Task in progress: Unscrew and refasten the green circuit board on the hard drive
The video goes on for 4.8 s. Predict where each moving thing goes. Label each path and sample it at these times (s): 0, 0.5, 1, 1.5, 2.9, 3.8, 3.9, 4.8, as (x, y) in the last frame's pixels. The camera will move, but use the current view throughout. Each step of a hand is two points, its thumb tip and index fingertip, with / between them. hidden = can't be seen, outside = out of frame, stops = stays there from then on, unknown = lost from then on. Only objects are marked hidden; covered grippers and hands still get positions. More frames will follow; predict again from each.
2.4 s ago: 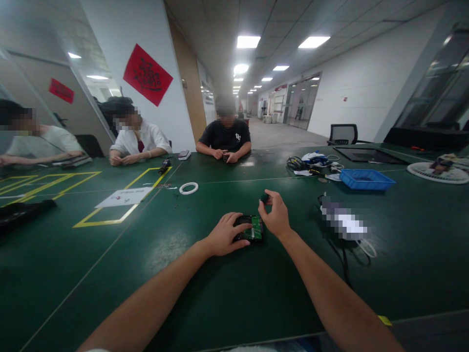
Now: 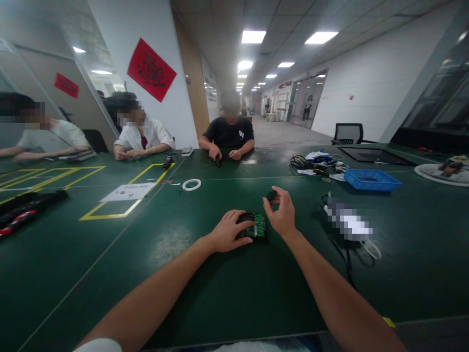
screwdriver with dark green handle: (270, 200) (279, 201) (278, 208) (279, 208) (279, 210) (280, 209) stops
left hand: (250, 242)/(255, 224) (241, 218)/(244, 206) (190, 203)/(190, 200) (189, 204)/(189, 202) (247, 226)/(248, 228) (248, 226)/(248, 227) (247, 226)/(248, 228) (249, 235)/(240, 206)
right hand: (266, 200)/(273, 187) (277, 197)/(284, 187) (275, 203)/(280, 197) (275, 203)/(280, 197) (276, 203)/(281, 198) (277, 203)/(281, 198) (277, 204)/(281, 198) (280, 201)/(285, 195)

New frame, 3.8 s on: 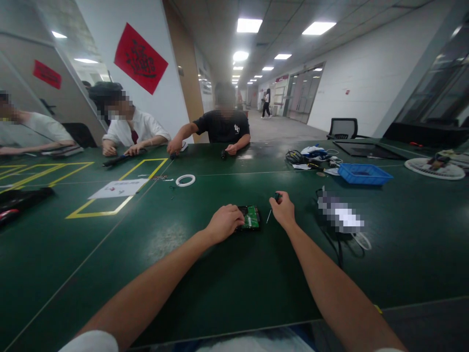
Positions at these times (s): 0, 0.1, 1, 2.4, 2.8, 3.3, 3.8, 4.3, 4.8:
black hard drive with green circuit board: (243, 217) (243, 217) (242, 216) (246, 228) (248, 227) (253, 222) stops
screwdriver with dark green handle: (275, 203) (275, 203) (276, 200) (262, 198) (260, 199) (262, 197) stops
left hand: (242, 220)/(242, 222) (242, 221)/(243, 223) (243, 229)/(235, 201) (231, 243)/(244, 214) (234, 241)/(244, 213) (243, 229)/(245, 211) stops
right hand: (271, 198)/(276, 192) (272, 198)/(276, 193) (275, 195)/(280, 189) (258, 199)/(263, 187) (256, 199)/(261, 186) (261, 196)/(263, 185) stops

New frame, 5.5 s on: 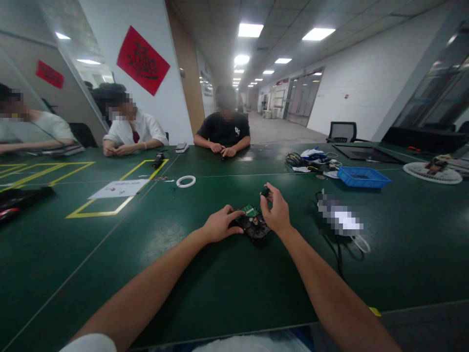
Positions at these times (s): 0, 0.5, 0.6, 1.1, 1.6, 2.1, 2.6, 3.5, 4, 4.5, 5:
screwdriver with dark green handle: (264, 196) (264, 196) (265, 197) (263, 197) (263, 198) (263, 199) (263, 198) (279, 208) (276, 216) (275, 216) (269, 215)
left hand: (243, 230)/(245, 212) (243, 231)/(245, 212) (243, 231)/(245, 212) (243, 231)/(245, 212) (243, 231)/(244, 212) (243, 231)/(245, 213) (243, 231)/(245, 213) (213, 200)/(211, 201) (173, 200)/(172, 199) (175, 199)/(176, 201) (226, 203)/(228, 201)
right hand: (262, 197)/(267, 184) (264, 197)/(267, 185) (264, 197)/(268, 185) (261, 198)/(267, 186) (261, 198)/(266, 186) (260, 199)/(263, 187) (258, 200)/(264, 184) (273, 196)/(276, 201) (267, 203)/(270, 205) (263, 206)/(265, 208) (256, 209)/(257, 210)

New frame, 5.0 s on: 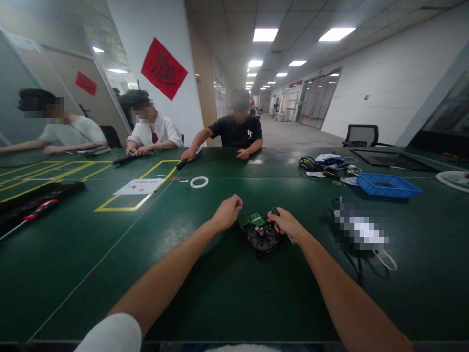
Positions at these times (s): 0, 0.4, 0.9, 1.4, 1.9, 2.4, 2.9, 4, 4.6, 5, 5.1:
black hard drive with green circuit board: (259, 234) (261, 237) (259, 235) (258, 235) (258, 235) (255, 236) (251, 235) (255, 225) stops
screwdriver with dark green handle: (281, 221) (280, 223) (280, 221) (280, 221) (280, 221) (284, 222) (278, 224) (291, 205) (342, 213) (328, 202) (323, 198)
left hand: (238, 206)/(240, 205) (250, 216)/(253, 216) (249, 216)/(252, 217) (246, 213)/(248, 216) (243, 211)/(244, 210) (262, 268)/(243, 224) (259, 257)/(240, 215) (250, 246)/(251, 212) (250, 245)/(252, 213) (253, 247)/(251, 212) (255, 247)/(249, 211)
right hand: (268, 214)/(270, 215) (267, 216)/(268, 217) (266, 217)/(268, 217) (268, 219)/(268, 217) (267, 220)/(268, 219) (277, 228)/(273, 224) (269, 231)/(266, 226) (285, 199)/(286, 205) (334, 197)/(336, 205) unknown

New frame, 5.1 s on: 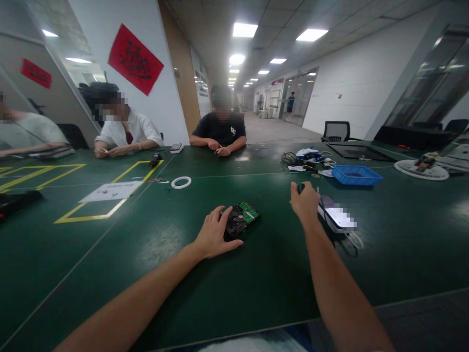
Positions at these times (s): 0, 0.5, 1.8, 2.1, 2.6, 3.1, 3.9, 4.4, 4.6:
screwdriver with dark green handle: (301, 190) (281, 200) (264, 196) stops
left hand: (239, 242)/(232, 207) (230, 236)/(229, 204) (243, 236)/(246, 218) (242, 233)/(247, 219) (242, 229)/(246, 216) stops
right hand: (293, 185)/(298, 187) (272, 193)/(274, 189) (259, 195)/(261, 189) (258, 196)/(261, 187) (259, 197)/(260, 182) (259, 196)/(261, 183) (259, 196)/(265, 184) stops

